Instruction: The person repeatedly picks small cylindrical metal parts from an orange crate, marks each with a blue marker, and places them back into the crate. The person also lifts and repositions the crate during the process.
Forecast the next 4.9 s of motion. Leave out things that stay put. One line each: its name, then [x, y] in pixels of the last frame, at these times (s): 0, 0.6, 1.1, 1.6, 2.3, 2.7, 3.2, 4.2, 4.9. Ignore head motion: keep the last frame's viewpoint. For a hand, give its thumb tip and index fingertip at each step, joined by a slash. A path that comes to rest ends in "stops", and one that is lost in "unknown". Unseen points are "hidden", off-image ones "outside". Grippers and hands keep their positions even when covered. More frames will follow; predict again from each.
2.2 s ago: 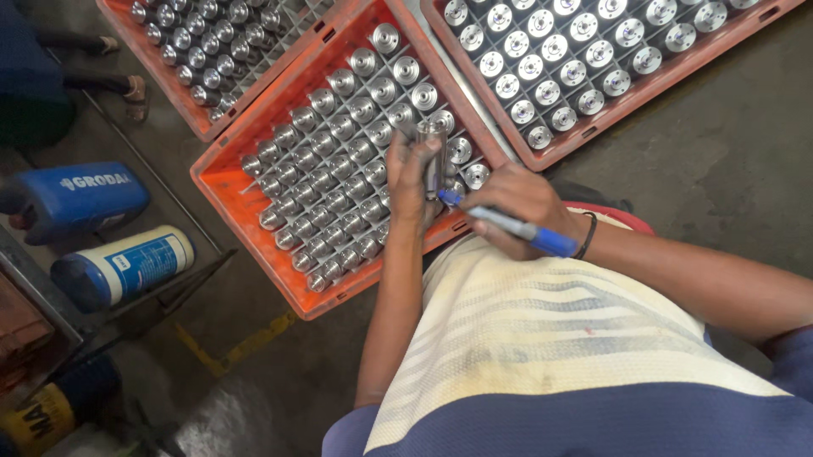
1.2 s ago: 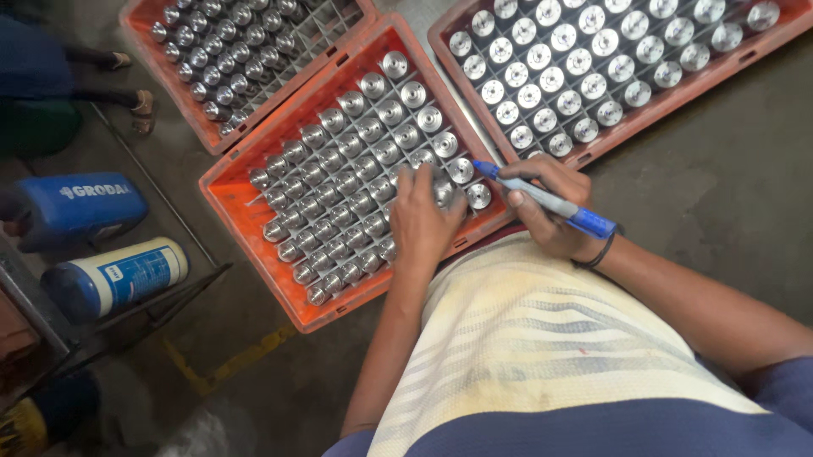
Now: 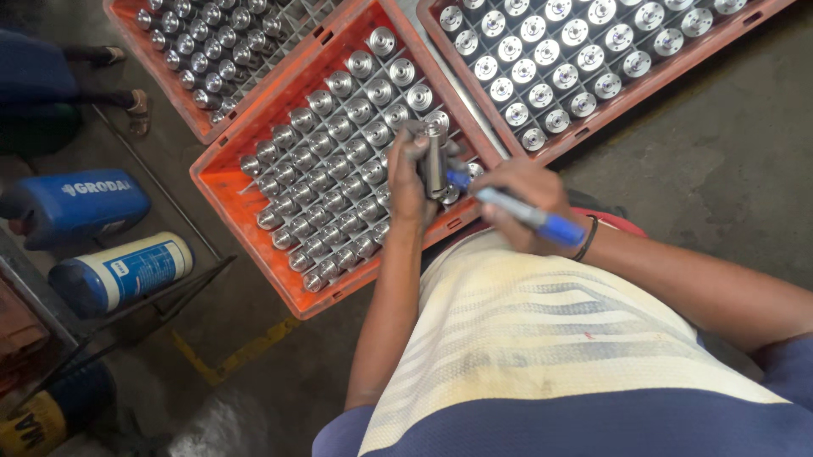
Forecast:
blue marker: [518, 209] [539, 192] [496, 233] [528, 214] [520, 237] [521, 212] [592, 171] hidden hidden
bright orange crate of metal parts: [353, 159] [353, 159] [353, 159] [353, 159] [353, 159] [353, 159] [353, 159] [334, 154] [215, 214]
steel cylinder part: [434, 161] [454, 149] [454, 149] [454, 149] [454, 149] [454, 149] [454, 149] hidden hidden
steel cylinder part: [473, 171] [473, 171] [473, 171] [473, 171] [434, 164] [434, 167] [461, 182] hidden hidden
left hand: [424, 138]/[431, 130] [457, 193]/[428, 183] [397, 138]/[428, 146] [443, 165]/[428, 158] [408, 143]/[439, 136] [418, 140]/[432, 134] [476, 191]/[463, 168] [305, 199]/[307, 198] [197, 237]/[210, 228]
right hand: [485, 203]/[479, 189] [506, 182]/[502, 166] [467, 230]/[460, 216] [493, 208]/[489, 194] [485, 229]/[481, 215] [478, 221]/[475, 212] [557, 160]/[551, 139] unknown

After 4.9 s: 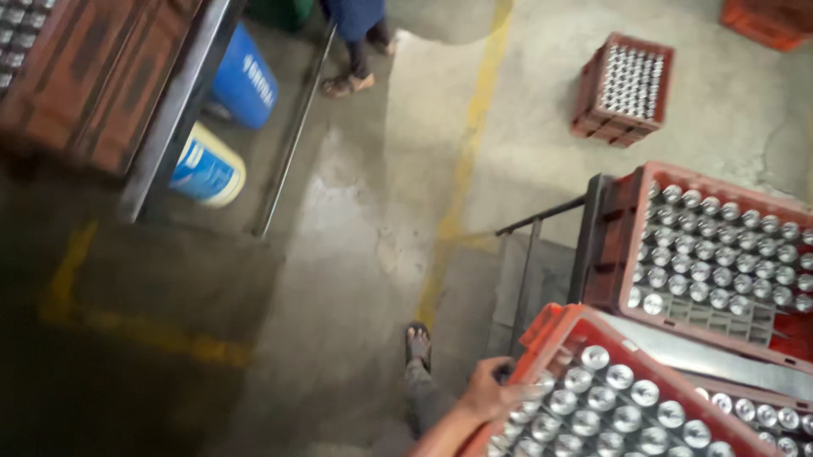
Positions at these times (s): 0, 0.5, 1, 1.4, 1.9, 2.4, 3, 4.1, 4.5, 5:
blue marker: hidden hidden [295, 74] outside outside outside outside outside [395, 216] outside
bright orange crate of metal parts: [610, 406] [474, 315] [150, 126] outside [16, 137] outside [52, 99] [7, 81] [7, 81] hidden
left hand: [543, 386]/[536, 376] [404, 272]/[404, 272] outside outside outside outside outside [72, 213]/[84, 222] [180, 289]/[187, 297] [225, 222]/[226, 222]
right hand: [538, 324]/[556, 315] [545, 255]/[565, 246] [262, 81]/[272, 65] outside outside outside outside outside [375, 200]/[388, 207] [426, 430]/[444, 437]

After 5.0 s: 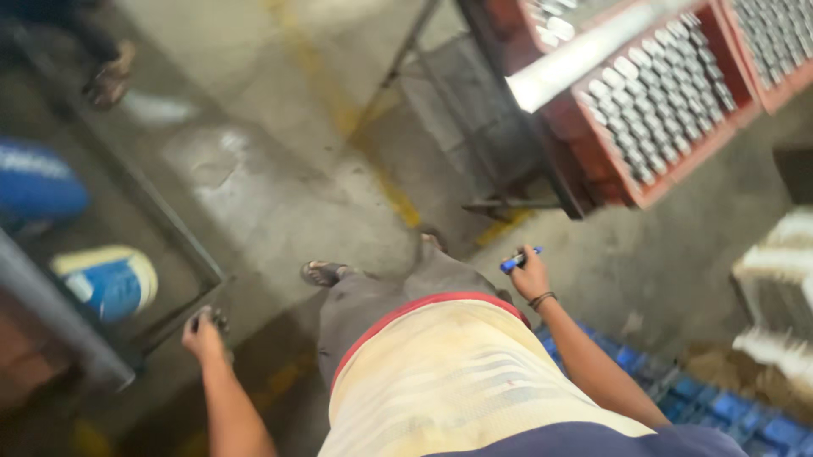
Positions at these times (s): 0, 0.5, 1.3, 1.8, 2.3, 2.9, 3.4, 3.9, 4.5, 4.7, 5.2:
blue marker: [518, 260] [658, 335] outside outside outside [805, 27] [779, 21] [778, 17] [765, 33] [779, 30] [771, 35]
faded orange crate of metal parts: [775, 44] [775, 44] [775, 44] [763, 27] [804, 38] [698, 88] [691, 103] [700, 106] [689, 99] [697, 95] [680, 99]
left hand: [205, 284]/[205, 284] [496, 243]/[485, 238] [677, 118]/[673, 109] [725, 70]/[713, 48] [763, 32]/[732, 40] [623, 145]/[603, 139] [623, 163]/[602, 156] [640, 167]/[622, 160] [618, 143]/[596, 131] [620, 141]/[596, 128] [597, 136]/[572, 130]
right hand: [496, 248]/[509, 240] [646, 314]/[652, 315] outside [807, 10]/[799, 4] outside [760, 40]/[757, 25] [729, 38]/[736, 25] [732, 35]/[745, 22] [731, 44]/[749, 24] [745, 39]/[766, 18] [736, 43]/[751, 28]

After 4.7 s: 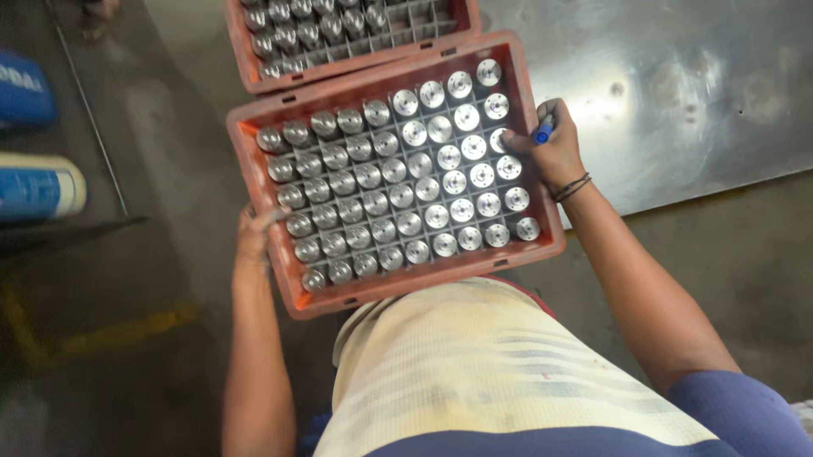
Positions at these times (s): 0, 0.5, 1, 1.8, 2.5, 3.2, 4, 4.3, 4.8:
blue marker: [545, 129] [546, 133] [552, 134] [509, 257] [411, 302] [431, 299] [410, 300] [410, 317] [431, 293]
faded orange crate of metal parts: [396, 178] [398, 176] [398, 177] [404, 192] stops
steel cylinder part: hidden hidden [313, 277] [313, 277] [345, 244] [299, 258] hidden hidden hidden
steel cylinder part: hidden hidden hidden hidden hidden hidden [343, 245] [348, 254] [322, 254]
left hand: [290, 200]/[287, 178] [285, 187]/[286, 172] [283, 200]/[285, 183] [309, 264]/[286, 254] [319, 228]/[337, 217] [312, 259]/[292, 243] [317, 226]/[343, 219] [332, 230]/[343, 217] [332, 254]/[320, 238]
right hand: [494, 127]/[533, 108] [496, 130]/[528, 118] [500, 137]/[522, 121] [492, 242]/[483, 218] [384, 302]/[376, 289] [394, 291]/[391, 276] [379, 304]/[376, 292] [383, 308]/[380, 297] [400, 284]/[397, 268]

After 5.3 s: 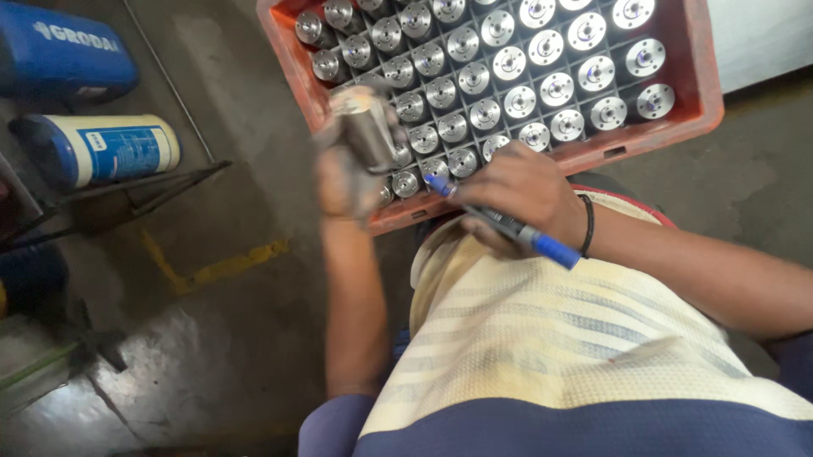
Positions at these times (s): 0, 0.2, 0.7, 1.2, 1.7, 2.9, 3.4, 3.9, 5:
blue marker: [502, 222] [504, 206] [504, 220] [520, 189] [492, 221] [521, 189] [499, 214] [512, 203] [519, 203]
steel cylinder part: [366, 129] [418, 134] [406, 145] hidden hidden hidden hidden hidden hidden
steel cylinder part: hidden hidden hidden [353, 133] [410, 139] [355, 131] hidden hidden hidden
steel cylinder part: hidden hidden hidden hidden hidden [386, 183] [397, 155] [389, 185] hidden
left hand: [342, 121]/[368, 93] [387, 111]/[420, 99] [393, 123]/[393, 110] [365, 144]/[331, 122] [378, 119]/[409, 112] [389, 195]/[374, 169] [365, 133]/[391, 118] [403, 182]/[388, 164] [414, 123]/[418, 111]
right hand: [468, 206]/[465, 189] [462, 202]/[460, 190] [469, 206]/[464, 192] [483, 181]/[478, 162] [454, 208]/[451, 197] [474, 191]/[470, 170] [452, 219]/[447, 206] [466, 202]/[463, 186] [477, 206]/[472, 192]

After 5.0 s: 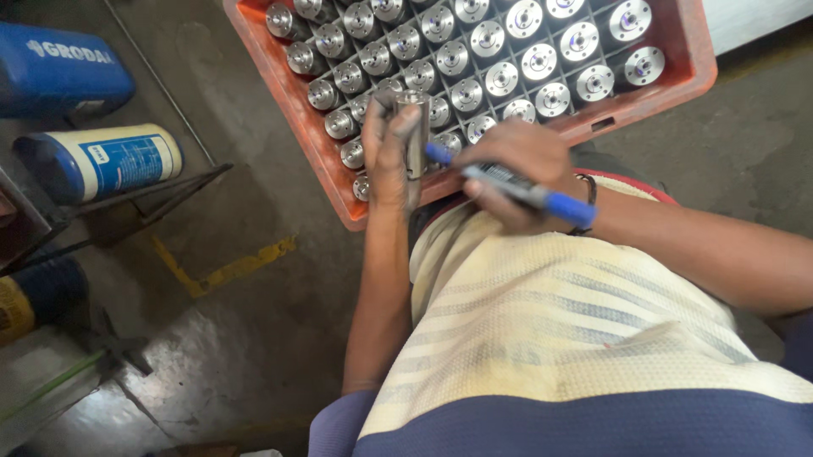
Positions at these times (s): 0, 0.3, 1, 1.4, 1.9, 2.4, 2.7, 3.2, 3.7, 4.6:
blue marker: [511, 185] [501, 216] [533, 162] [488, 209] [511, 193] [557, 138] [606, 111] [598, 121] [591, 128] [594, 119]
steel cylinder part: hidden hidden [382, 136] [402, 125] [384, 128] hidden hidden hidden hidden hidden
steel cylinder part: hidden hidden hidden hidden hidden [414, 158] [361, 177] [382, 137] [369, 112] outside
left hand: [399, 110]/[404, 97] [392, 119]/[408, 111] [396, 138]/[371, 117] [366, 98]/[409, 91] [391, 119]/[390, 99] [430, 166]/[401, 153] [358, 186]/[336, 130] [329, 126]/[382, 105] [337, 84]/[388, 86] outside
right hand: [468, 192]/[462, 177] [466, 197]/[460, 184] [484, 161]/[480, 143] [454, 194]/[448, 178] [466, 185]/[460, 169] [508, 127]/[503, 106] [557, 90]/[559, 74] [557, 100]/[560, 79] [549, 105]/[553, 87] [553, 99]/[555, 78]

